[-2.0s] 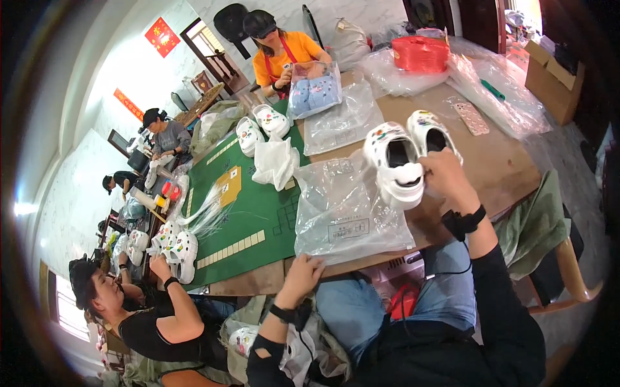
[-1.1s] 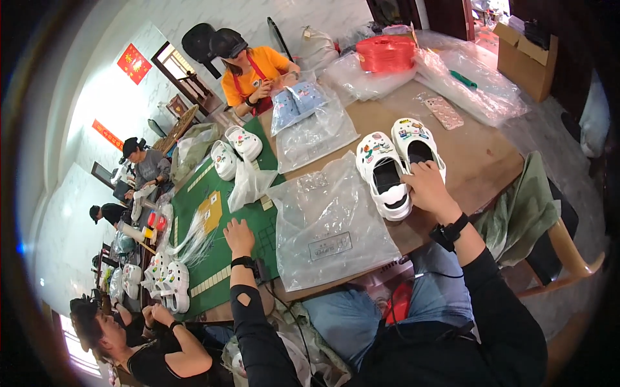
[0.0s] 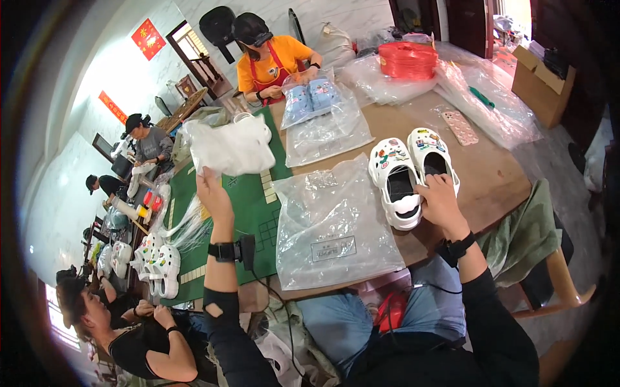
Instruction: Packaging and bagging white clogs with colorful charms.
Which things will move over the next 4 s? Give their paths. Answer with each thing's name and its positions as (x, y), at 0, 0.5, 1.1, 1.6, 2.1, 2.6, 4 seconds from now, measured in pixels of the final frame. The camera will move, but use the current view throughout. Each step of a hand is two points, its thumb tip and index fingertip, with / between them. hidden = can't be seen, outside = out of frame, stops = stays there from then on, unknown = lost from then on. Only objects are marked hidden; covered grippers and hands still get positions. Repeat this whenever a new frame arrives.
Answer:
pair of white clogs with colorful charms: (413, 174) (411, 175) (413, 176) (410, 175) (410, 176) (408, 176) (364, 301)
translucent plastic shoe bag: (231, 146) (309, 203) (286, 209) (280, 216) (284, 223) (276, 231) (292, 205)
left hand: (205, 167)/(210, 164) (279, 256)/(300, 247) (237, 260)/(246, 260) (304, 237)/(297, 221) (308, 272)/(308, 266) (287, 286)/(290, 270) (303, 278)/(288, 254)
right hand: (424, 199)/(419, 193) (421, 196)/(417, 192) (424, 196)/(419, 191) (422, 194)/(416, 189) (425, 196)/(418, 190) (406, 176)/(428, 164) (397, 294)/(376, 281)

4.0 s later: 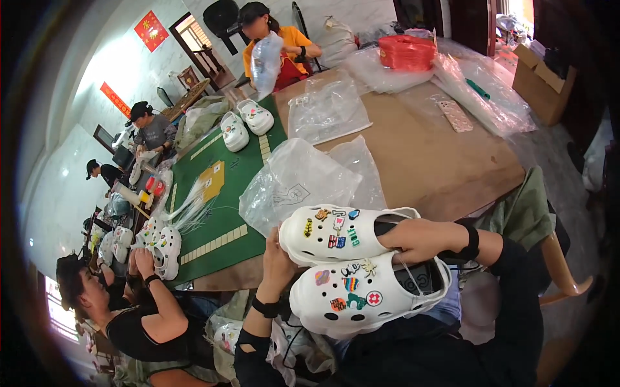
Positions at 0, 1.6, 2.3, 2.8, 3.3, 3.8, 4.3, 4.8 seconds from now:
pair of white clogs with colorful charms: (360, 269) (381, 199) (344, 186) stops
translucent plastic shoe bag: (295, 184) (310, 165) (285, 182) stops
olive woven sack filled with clogs: (266, 343) (266, 343) (266, 343) (266, 343) (266, 343) (261, 342) (261, 329) (270, 356)
left hand: (303, 253)/(290, 227) (334, 221)/(337, 212) (333, 311)/(334, 298) (311, 333)/(303, 326) (341, 348)/(322, 351) (299, 341)/(298, 338) (321, 332)/(319, 337) (335, 364)/(332, 364)
right hand: (393, 264)/(373, 251) (391, 201)/(395, 191) (399, 272)/(385, 253) (401, 302)/(389, 286) (388, 305)/(377, 291) (388, 301)/(378, 289) (391, 299)/(374, 288) (383, 313)/(370, 311)

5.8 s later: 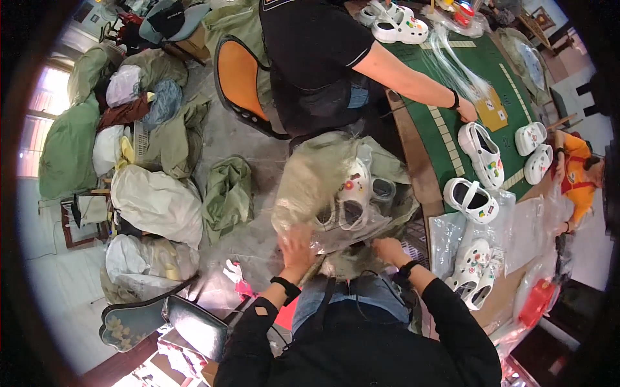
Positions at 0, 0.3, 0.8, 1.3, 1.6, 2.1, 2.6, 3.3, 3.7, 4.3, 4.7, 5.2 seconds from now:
olive woven sack filled with clogs: (339, 198) (347, 203) (357, 207) (336, 209) (295, 214) (295, 207) (314, 200) (345, 207) (339, 205) (335, 201) (296, 206) (302, 215)
empty green woven sack: (228, 196) (228, 196) (228, 196) (228, 196) (228, 196) (228, 196) (228, 196) (221, 194) (226, 193) (218, 199) (202, 242) (236, 287)
left hand: (315, 242)/(308, 228) (291, 233)/(287, 228) (285, 291)/(285, 287) (270, 270)/(270, 269) (290, 259)/(296, 257) (350, 224)/(352, 223) (313, 244)/(327, 238) (243, 223)/(244, 222) (240, 209)/(239, 208) (227, 234)/(227, 236) (235, 263)/(232, 247) (315, 262)/(314, 255)
right hand: (374, 245)/(376, 244) (390, 205)/(390, 204) (394, 166)/(386, 180) (399, 209)/(401, 213) (382, 200)/(385, 205) (356, 221)/(353, 218) (373, 227)/(371, 227) (402, 233)/(400, 237) (393, 237)/(390, 238) (383, 239)/(386, 236) (332, 255)/(336, 250) (329, 262)/(335, 260)

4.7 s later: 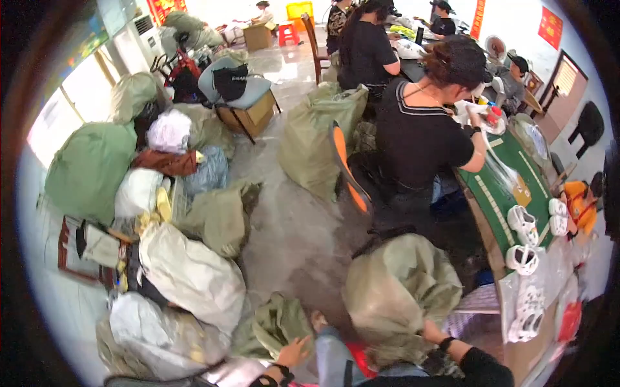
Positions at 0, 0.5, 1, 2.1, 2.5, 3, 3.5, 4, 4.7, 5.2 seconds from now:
olive woven sack filled with clogs: (400, 290) (402, 288) (400, 291) (291, 339) (260, 347) (271, 325) (267, 318) (257, 279) (225, 259) (225, 269)
empty green woven sack: (274, 329) (311, 370) (328, 357) outside outside outside (251, 383) (169, 310) stops
left hand: (312, 352)/(307, 335) (399, 342)/(396, 337) (396, 347)/(394, 342) outside outside (229, 380)/(227, 376) (250, 334)/(253, 342) (209, 291)/(217, 294) (159, 262)/(159, 258) (164, 278)/(170, 285)
right hand: (419, 333)/(420, 329) (421, 338)/(424, 336) (419, 341)/(420, 339) outside (269, 356)/(274, 350) (345, 322)/(347, 314) (344, 340)/(357, 331) (287, 341)/(301, 336) (207, 293)/(212, 299) (231, 321)/(239, 326)

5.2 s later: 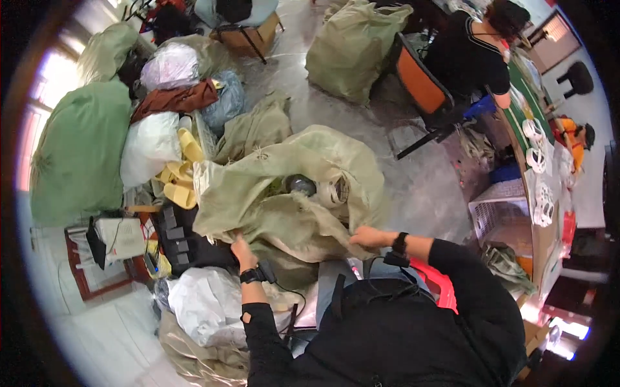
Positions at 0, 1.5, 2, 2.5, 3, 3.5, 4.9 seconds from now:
olive woven sack filled with clogs: (300, 193) (329, 167) (306, 179) (307, 182) (318, 178) stops
empty green woven sack: (283, 266) (283, 266) (283, 266) (327, 289) (428, 234) (478, 191) (532, 178)
left hand: (238, 232)/(247, 237) (268, 175)/(269, 170) (228, 218)/(225, 217) (303, 282)/(301, 288) (489, 212)/(482, 214) (448, 209)/(442, 194) (503, 156)/(501, 156)
right hand: (349, 241)/(355, 243) (302, 230)/(314, 235) (285, 251)/(294, 251) (307, 270)/(302, 263) (446, 241)/(437, 232) (524, 216)/(521, 213) (529, 198)/(531, 199)

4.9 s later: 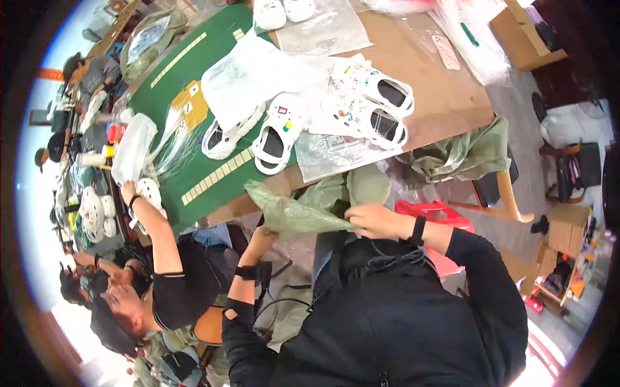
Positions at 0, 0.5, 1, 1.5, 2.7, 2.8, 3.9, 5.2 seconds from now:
empty green woven sack: (315, 205) (337, 206) (367, 213) (368, 214) (311, 245) (315, 244) (316, 222) (307, 200)
left hand: (279, 235)/(279, 226) (313, 194)/(318, 178) (287, 234)/(291, 224) (310, 268)/(295, 251) (305, 233)/(294, 232) (308, 227)/(294, 222) (331, 216)/(325, 207) (271, 202)/(275, 201)
right hand: (353, 231)/(355, 221) (350, 250)/(348, 244) (424, 231)/(426, 227) (426, 195)/(430, 172) (313, 207)/(300, 206) (325, 208)/(301, 206) (317, 183)/(317, 190) (312, 199)/(305, 186)

